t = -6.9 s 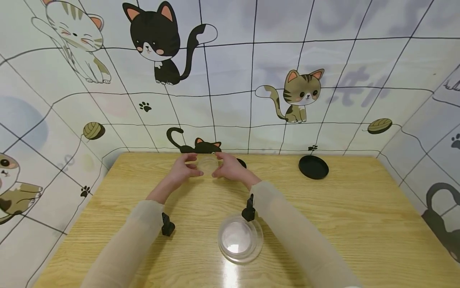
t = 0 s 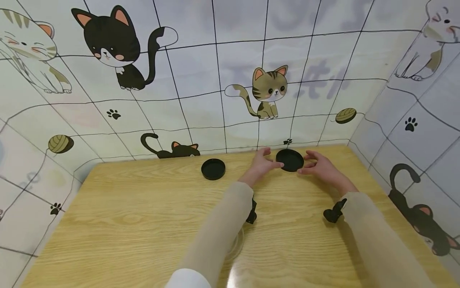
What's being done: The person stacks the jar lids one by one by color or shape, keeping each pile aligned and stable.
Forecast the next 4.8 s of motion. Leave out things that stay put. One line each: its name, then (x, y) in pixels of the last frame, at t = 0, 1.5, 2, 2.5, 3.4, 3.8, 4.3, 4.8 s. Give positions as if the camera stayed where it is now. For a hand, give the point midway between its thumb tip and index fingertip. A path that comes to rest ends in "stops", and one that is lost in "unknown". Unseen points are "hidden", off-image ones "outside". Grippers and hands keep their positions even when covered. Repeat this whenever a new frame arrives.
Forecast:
large black lid: (290, 160) (289, 171) (287, 176) (282, 193) (279, 226) stops
left hand: (280, 156) (284, 172) (280, 177) (274, 196) (271, 231) stops
right hand: (305, 160) (300, 173) (300, 178) (297, 194) (293, 227) stops

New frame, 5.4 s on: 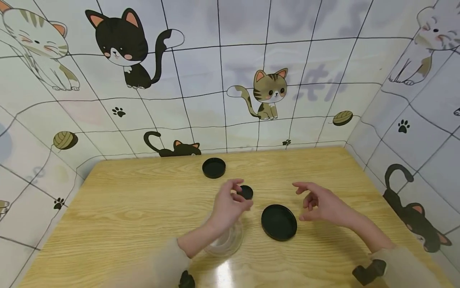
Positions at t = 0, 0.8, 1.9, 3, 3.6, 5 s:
medium black lid: (213, 167) (213, 167) (214, 167) (216, 173) (231, 173) (274, 206)
left hand: (251, 192) (192, 155) (206, 166) (210, 174) (223, 175) (264, 208)
right hand: (299, 201) (248, 158) (226, 166) (227, 172) (244, 172) (287, 207)

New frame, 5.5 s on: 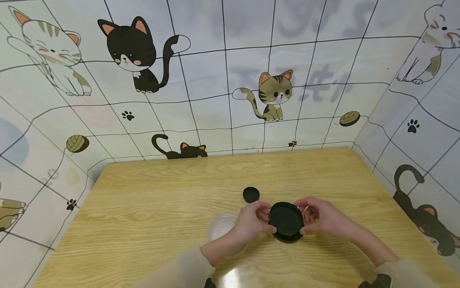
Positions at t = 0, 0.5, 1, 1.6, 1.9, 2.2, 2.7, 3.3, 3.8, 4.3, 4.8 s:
left hand: (278, 220) (278, 224) (277, 224) (274, 210) (260, 189) (249, 181) (247, 190) (249, 192) (248, 196) (249, 196) (256, 195)
right hand: (299, 217) (299, 222) (297, 223) (295, 214) (287, 204) (268, 194) (259, 193) (257, 194) (257, 195) (258, 196) (266, 195)

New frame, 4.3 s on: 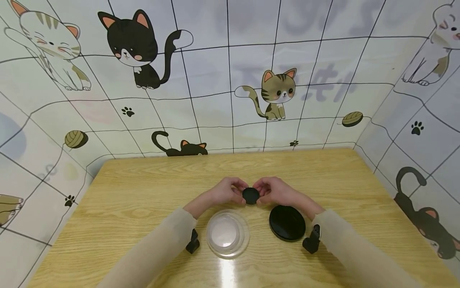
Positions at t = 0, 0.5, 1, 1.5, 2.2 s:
small black lid: (250, 195) (259, 194) (278, 207) (280, 212) (283, 218)
left hand: (250, 195) (257, 194) (274, 208) (278, 213) (281, 219)
right hand: (258, 195) (267, 195) (285, 208) (288, 213) (290, 218)

